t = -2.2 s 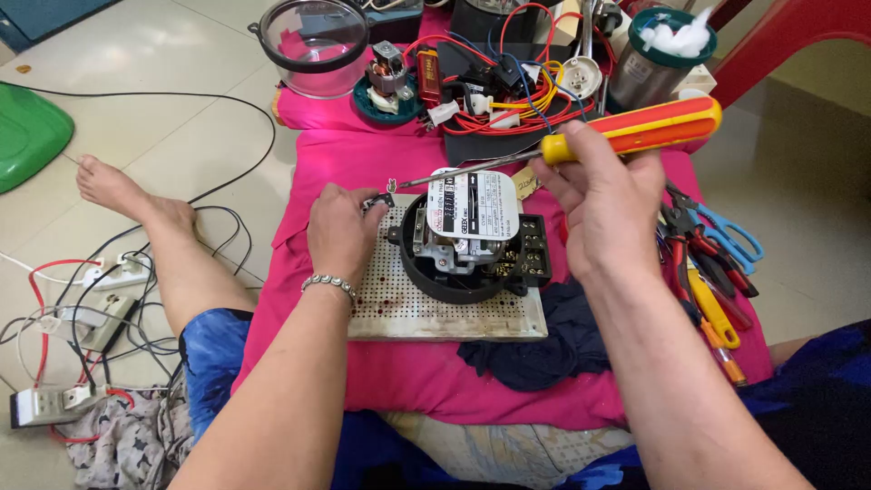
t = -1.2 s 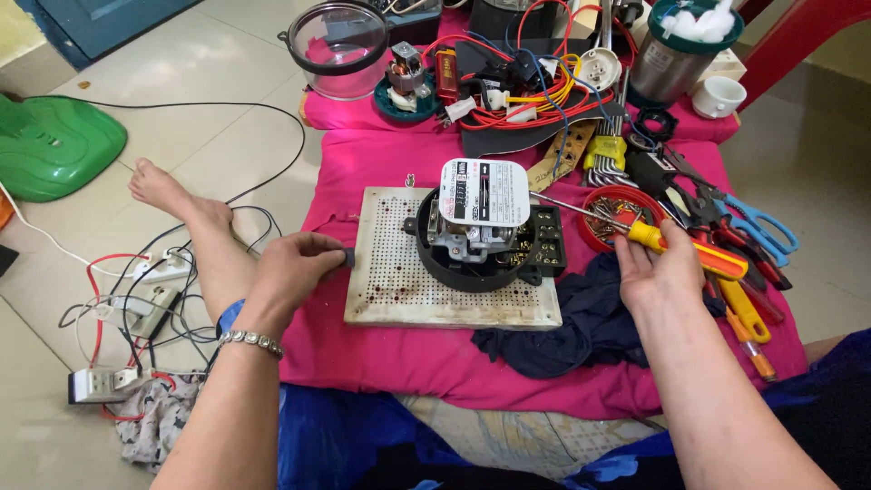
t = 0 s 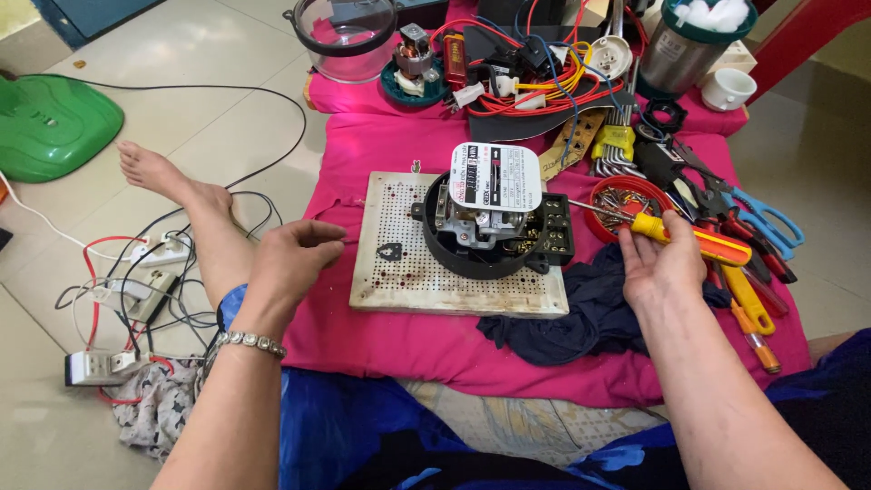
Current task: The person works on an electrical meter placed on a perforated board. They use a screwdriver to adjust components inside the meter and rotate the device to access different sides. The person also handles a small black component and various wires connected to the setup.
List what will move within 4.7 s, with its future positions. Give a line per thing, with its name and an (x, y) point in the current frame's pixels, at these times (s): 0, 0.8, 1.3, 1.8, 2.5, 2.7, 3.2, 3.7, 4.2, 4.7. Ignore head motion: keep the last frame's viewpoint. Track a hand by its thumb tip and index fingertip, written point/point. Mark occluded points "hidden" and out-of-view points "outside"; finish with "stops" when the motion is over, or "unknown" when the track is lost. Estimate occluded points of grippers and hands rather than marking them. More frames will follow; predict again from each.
left hand: (339, 251)/(340, 234) (376, 249)/(377, 236) (376, 245)/(376, 234) (371, 253)/(370, 245) (375, 251)/(375, 247) (379, 254)/(380, 246) (368, 248)/(369, 243) (370, 249)/(371, 244) (378, 253)/(380, 248) (384, 255)/(385, 246)

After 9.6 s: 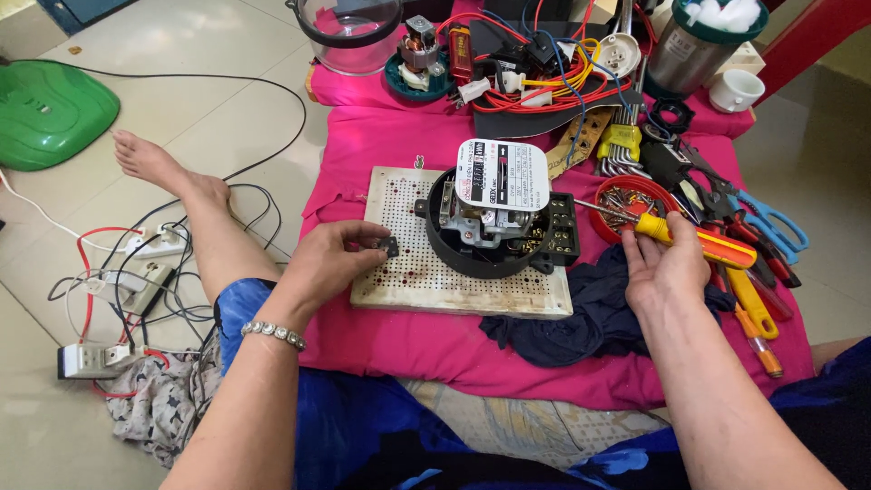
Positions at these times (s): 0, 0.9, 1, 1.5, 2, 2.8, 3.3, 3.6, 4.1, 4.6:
yellow and orange screwdriver: (653, 227) (653, 227) (652, 227) (652, 227) (653, 225) (611, 212) (601, 189) stops
left hand: (383, 262)/(386, 238) (386, 258)/(372, 247) (382, 254)/(373, 247) (382, 254)/(377, 244) (384, 250)/(364, 254) (374, 237)/(368, 236) (585, 297)/(588, 280) (609, 261)/(609, 252) (508, 266)/(518, 249) (388, 262)/(382, 245)
right hand: (675, 211)/(684, 233) (676, 210)/(687, 234) (676, 210)/(687, 234) (675, 210)/(686, 232) (687, 211)/(674, 217) (657, 227)/(619, 235) (597, 221)/(591, 236) (607, 234)/(597, 234) (599, 241)/(601, 234) (586, 256)/(584, 244)

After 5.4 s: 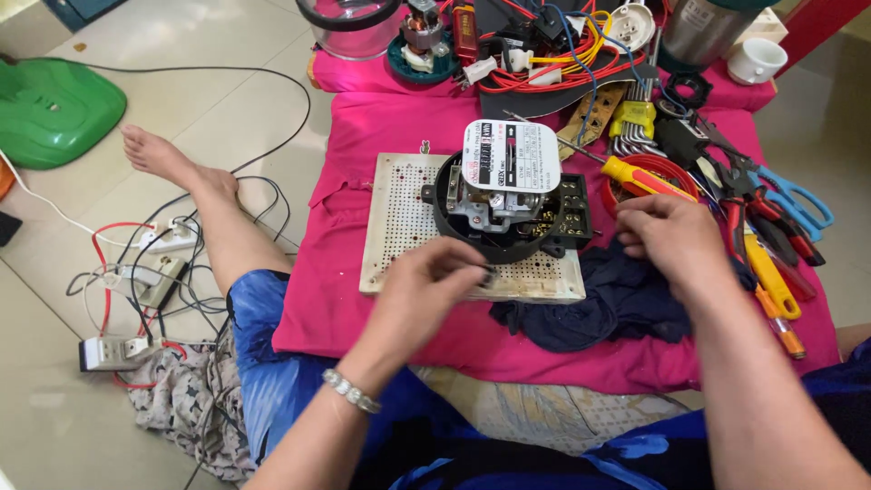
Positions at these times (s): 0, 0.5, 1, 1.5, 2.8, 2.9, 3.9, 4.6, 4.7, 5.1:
small black triangular bracket: (487, 275) (620, 207) (599, 220) hidden hidden hidden (587, 219) stops
open black electrical meter with white faceplate: (501, 199) (501, 199) (501, 199) (491, 199) (419, 206) (420, 209) (408, 222) (389, 226) (395, 224) (417, 215)
left hand: (477, 276)/(481, 268) (567, 248)/(567, 229) (501, 235)/(508, 218) (415, 197)/(418, 194) (344, 196)/(345, 201) (346, 197)/(346, 203) (338, 208)/(339, 220) (320, 210)/(320, 225) (324, 209)/(326, 224) (346, 202)/(347, 219)
right hand: (629, 216)/(618, 213) (628, 215)/(620, 218) (620, 228)/(616, 216) (577, 199)/(581, 203) (505, 205)/(509, 212) (502, 211)/(507, 214) (493, 231)/(503, 228) (484, 241)/(486, 231) (492, 237)/(492, 227) (507, 228)/(509, 220)

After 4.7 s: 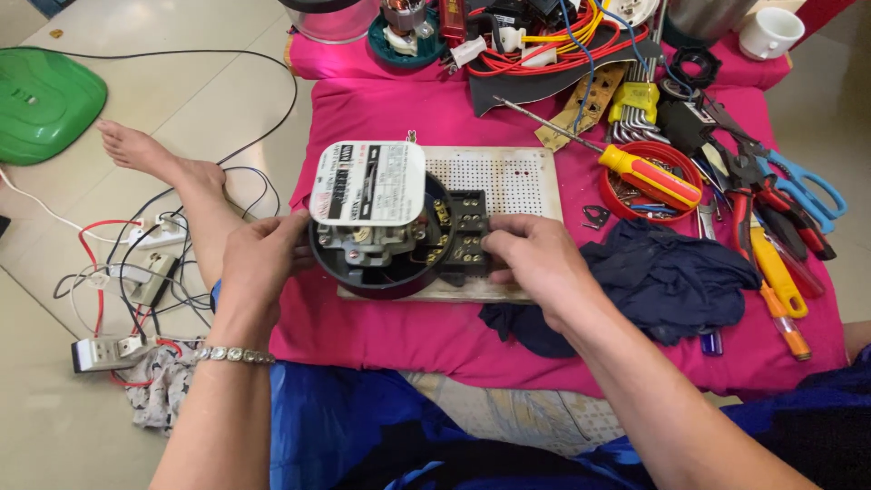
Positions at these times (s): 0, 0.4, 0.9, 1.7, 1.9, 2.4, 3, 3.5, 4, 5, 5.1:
open black electrical meter with white faceplate: (382, 226) (407, 216) (404, 218) (399, 229) (399, 230) (402, 224) (408, 218) (408, 211) (411, 194) (406, 177) (407, 178)
left hand: (308, 212)/(312, 227) (330, 204)/(334, 220) (329, 205)/(334, 221) (324, 217)/(327, 231) (324, 219)/(328, 232) (328, 211)/(332, 225) (334, 205)/(339, 217) (333, 196)/(340, 209) (333, 179)/(338, 190) (336, 165)/(342, 175) (337, 166)/(344, 175)
right hand: (485, 239)/(487, 226) (501, 229)/(505, 216) (500, 233)/(503, 223) (491, 252)/(498, 237) (490, 253)/(498, 238) (494, 242)/(505, 229) (498, 232)/(507, 218) (496, 224)/(509, 212) (504, 208)/(512, 199) (501, 190)/(505, 186) (501, 190)/(506, 183)

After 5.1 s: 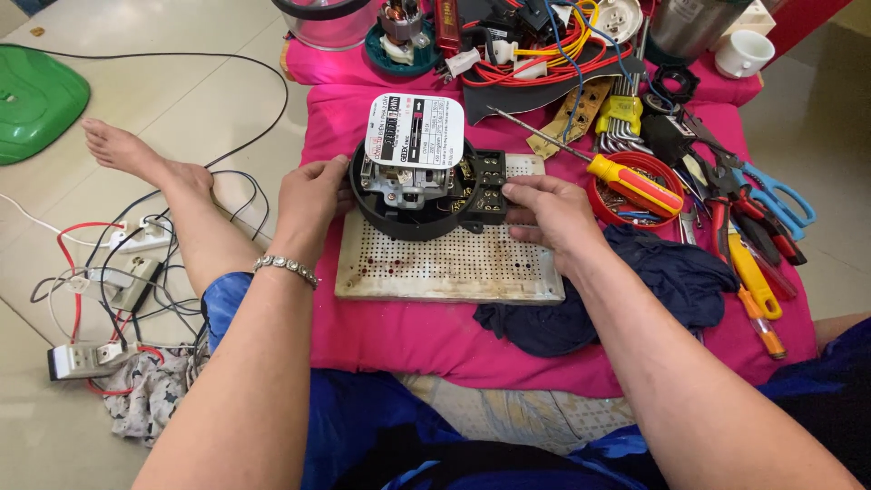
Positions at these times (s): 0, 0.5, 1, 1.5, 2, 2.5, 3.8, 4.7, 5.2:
open black electrical meter with white faceplate: (418, 174) (421, 189) (424, 197) (423, 199) (423, 196) (425, 193) (429, 194) (419, 195) (420, 198)
left hand: (346, 162)/(351, 171) (348, 176)/(352, 183) (348, 182)/(351, 192) (347, 184)/(351, 194) (319, 178)/(331, 182) (337, 187)/(343, 183) (348, 182)/(377, 166) (360, 240)/(354, 209) (359, 241)/(360, 213)
right hand: (508, 190)/(511, 184) (509, 186)/(513, 195) (516, 196)/(515, 193) (518, 195)/(515, 190) (517, 193)/(515, 188) (524, 189)/(517, 184) (528, 190)/(520, 182) (561, 180)/(552, 170) (491, 242)/(519, 189)

